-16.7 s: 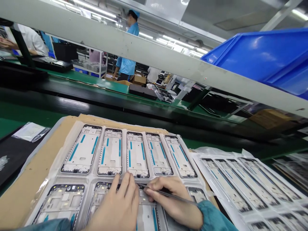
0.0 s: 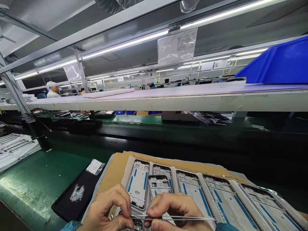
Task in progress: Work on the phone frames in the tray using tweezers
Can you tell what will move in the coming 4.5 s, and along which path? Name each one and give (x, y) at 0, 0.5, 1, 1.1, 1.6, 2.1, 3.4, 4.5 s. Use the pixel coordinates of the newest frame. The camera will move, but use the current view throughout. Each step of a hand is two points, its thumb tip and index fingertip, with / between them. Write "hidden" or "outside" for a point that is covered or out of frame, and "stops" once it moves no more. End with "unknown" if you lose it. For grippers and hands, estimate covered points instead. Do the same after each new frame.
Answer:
metal tweezers: hidden hidden (172, 211) (172, 211) (181, 173) (176, 171) (174, 174) (163, 176)
phone frame with blue strips: (162, 204) (162, 204) (162, 204) (162, 204) (162, 204) (167, 218) (167, 217) (162, 209)
left hand: (133, 219)/(129, 218) (132, 216)/(130, 218) (131, 214)/(130, 216) (131, 214)/(131, 217) (133, 190)/(134, 175) (156, 192)/(155, 175) (152, 190)/(155, 182) (149, 181)/(153, 176)

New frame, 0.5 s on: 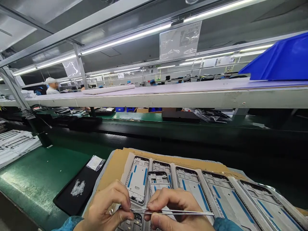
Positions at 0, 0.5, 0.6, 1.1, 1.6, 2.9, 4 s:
metal tweezers: hidden (171, 208) (172, 207) (180, 171) (175, 169) (173, 172) (162, 174)
phone frame with blue strips: (161, 200) (161, 200) (161, 200) (161, 200) (165, 214) (165, 213) (161, 205)
left hand: (131, 212)/(129, 215) (131, 211)/(130, 213) (131, 210)/(130, 213) (133, 187)/(134, 172) (155, 189)/(154, 173) (151, 187)/(155, 180) (148, 179)/(152, 173)

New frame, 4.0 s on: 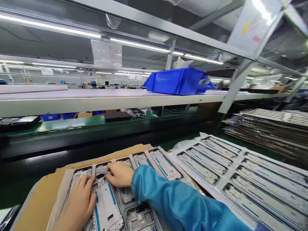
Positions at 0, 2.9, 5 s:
phone frame with blue strips: (106, 204) (103, 193) outside
left hand: (91, 187)/(96, 179) outside (54, 208)/(58, 210)
right hand: (105, 175)/(107, 175) (92, 180)/(93, 178) unknown

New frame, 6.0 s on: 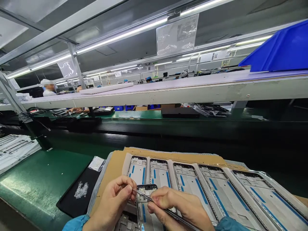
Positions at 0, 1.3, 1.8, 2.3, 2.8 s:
metal tweezers: (166, 210) (160, 184) (162, 184) (163, 187) (171, 171)
phone frame with blue strips: (150, 217) (153, 226) stops
left hand: (132, 186)/(132, 193) (137, 204)/(143, 189) stops
right hand: (151, 206)/(157, 217) (148, 183)/(156, 192) (150, 184)/(157, 193) (152, 185)/(160, 194) (155, 169)/(162, 175)

